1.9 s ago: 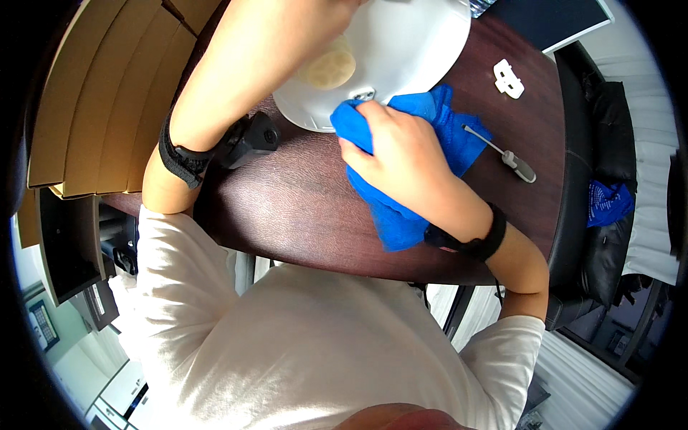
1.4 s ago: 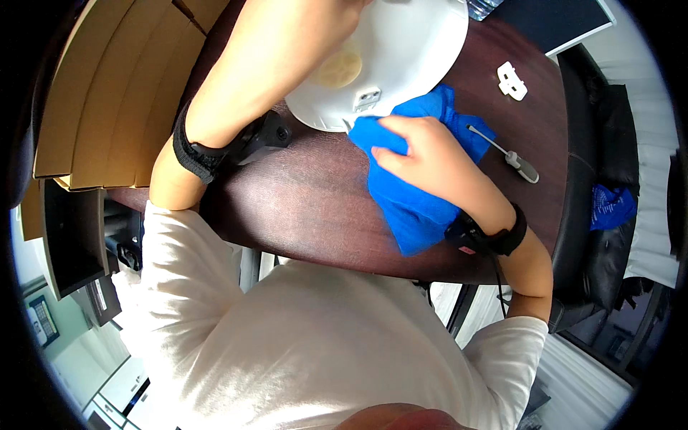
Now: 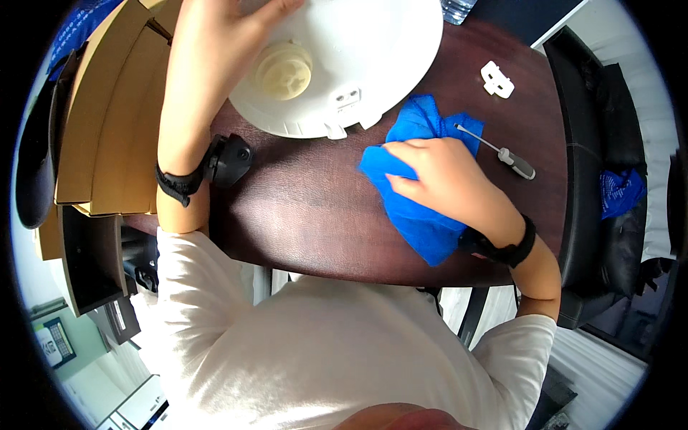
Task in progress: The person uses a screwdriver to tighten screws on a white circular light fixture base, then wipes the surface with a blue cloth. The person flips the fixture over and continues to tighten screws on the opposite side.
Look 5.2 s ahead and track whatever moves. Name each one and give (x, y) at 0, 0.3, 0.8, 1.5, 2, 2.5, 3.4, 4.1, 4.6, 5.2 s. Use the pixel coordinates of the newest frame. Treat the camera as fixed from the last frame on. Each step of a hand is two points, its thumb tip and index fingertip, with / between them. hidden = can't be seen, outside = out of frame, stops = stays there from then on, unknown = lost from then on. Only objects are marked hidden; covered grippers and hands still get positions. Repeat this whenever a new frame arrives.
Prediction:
white round rice cooker lid: (339, 45) (350, 38) (353, 9) (413, 39) (415, 70) (421, 89) (422, 95) (438, 96) (435, 93) (423, 75)
blue cloth: (421, 183) (477, 167) (480, 120) (428, 176) stops
left hand: outside outside outside outside (364, 26)/outside (376, 47)/(370, 17) (366, 87)/(383, 65) (378, 127)/(407, 93) (402, 97)/(409, 29) (399, 42)/(398, 39)
right hand: (395, 176)/(398, 160) (503, 128)/(494, 112) (491, 85)/(492, 64) (483, 72)/(439, 51) (431, 98)/(401, 71) (409, 107)/(400, 82) (434, 112)/(451, 70) (442, 118)/(462, 95) (431, 121)/(466, 87) (387, 135)/(425, 108)

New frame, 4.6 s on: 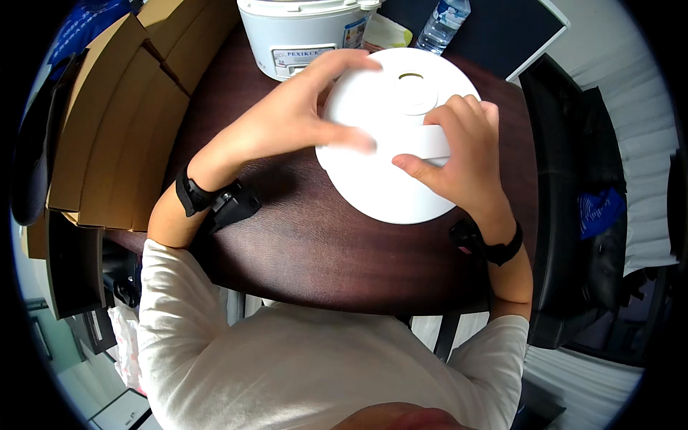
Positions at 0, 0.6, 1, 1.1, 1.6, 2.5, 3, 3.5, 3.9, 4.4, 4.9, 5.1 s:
white round rice cooker lid: (399, 134) (383, 118) (415, 99) (415, 97) (500, 161) (445, 147) (444, 151) (443, 151) (443, 153) (423, 151) (406, 120) (469, 136)
left hand: (366, 140)/(377, 73) (366, 86)/(368, 82) (368, 110)/(372, 83) (359, 132)/(361, 97) (378, 109)/(383, 96) (370, 107)/(380, 114) (367, 102)/(375, 107) (366, 100)/(375, 105) (367, 98)/(375, 106) (368, 95)/(371, 88) (334, 78)/(340, 54) (334, 85)/(332, 47)
right hand: (395, 161)/(430, 127) (353, 174)/(390, 148) (349, 180)/(386, 159) (351, 184)/(381, 153) (512, 150)/(468, 130) (515, 143)/(474, 125) (511, 147)/(475, 130) (501, 145)/(470, 129) (492, 136)/(464, 121) (499, 143)/(473, 130) (484, 149)/(465, 133) (526, 150)/(527, 122)

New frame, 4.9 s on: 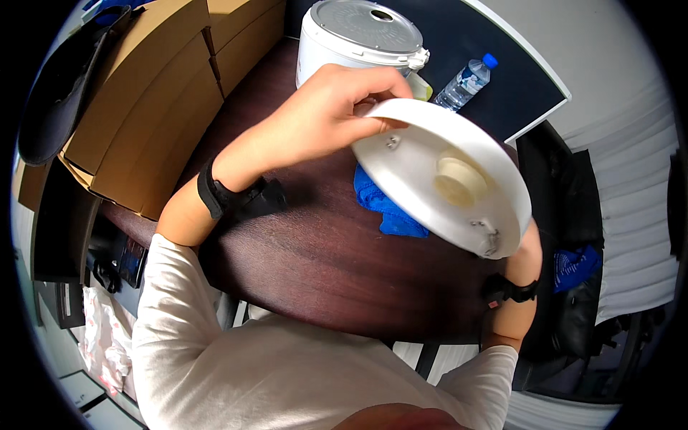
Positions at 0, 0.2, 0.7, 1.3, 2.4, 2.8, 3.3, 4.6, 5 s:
white round rice cooker lid: (446, 174) (477, 191) (520, 206) (497, 191) stops
gray-handled screwdriver: (493, 235) (493, 235) (493, 235) (493, 235) (481, 252) (465, 255) (454, 185) (517, 197) (517, 198)
white rice cooker body: (360, 45) (360, 45) (357, 64) (348, 57) (372, 131) (354, 131) (345, 125) (384, 122) (383, 123)
left hand: (395, 128)/(405, 110) (388, 132)/(394, 100) (377, 69)/(375, 34) (352, 92)/(366, 47) (351, 158)/(377, 95) (317, 168)/(329, 105) (315, 159)/(321, 102) (391, 142)/(413, 101) (392, 142)/(416, 101)
right hand: (487, 202)/(474, 188) (518, 206)/(522, 184) (534, 211)/(542, 204) (505, 206)/(519, 193) (446, 264)/(456, 259) (427, 262)/(439, 257) (432, 183)/(442, 192) (464, 236)/(473, 234) (464, 236)/(474, 233)

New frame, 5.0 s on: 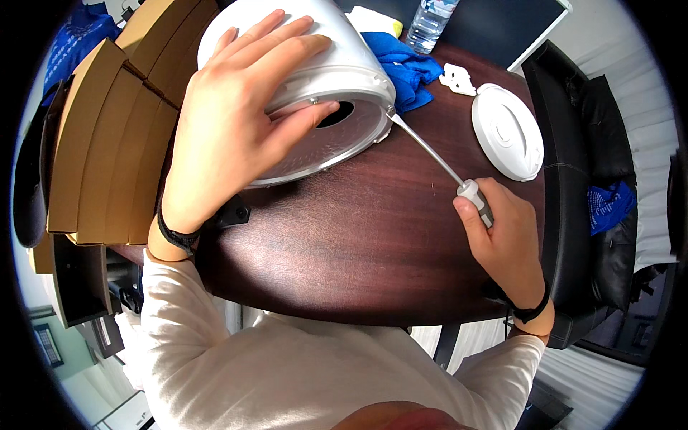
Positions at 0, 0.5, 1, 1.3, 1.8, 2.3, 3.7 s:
gray-handled screwdriver: (451, 173) (453, 173) (454, 169) (451, 169) (456, 172) (456, 167) (462, 138)
white rice cooker body: (301, 84) (302, 84) (301, 84) (300, 86) (300, 88) hidden (285, 90)
left hand: (313, 104)/(322, 42) (316, 106)/(324, 44) (316, 107)/(327, 44) (318, 106)/(332, 46) (320, 106)/(337, 48) unknown
right hand: (455, 202)/(472, 195) (457, 201)/(474, 197) (458, 198)/(476, 195) (456, 197)/(471, 206) (463, 197)/(471, 210) (467, 188)/(467, 210) (460, 167)/(492, 163)

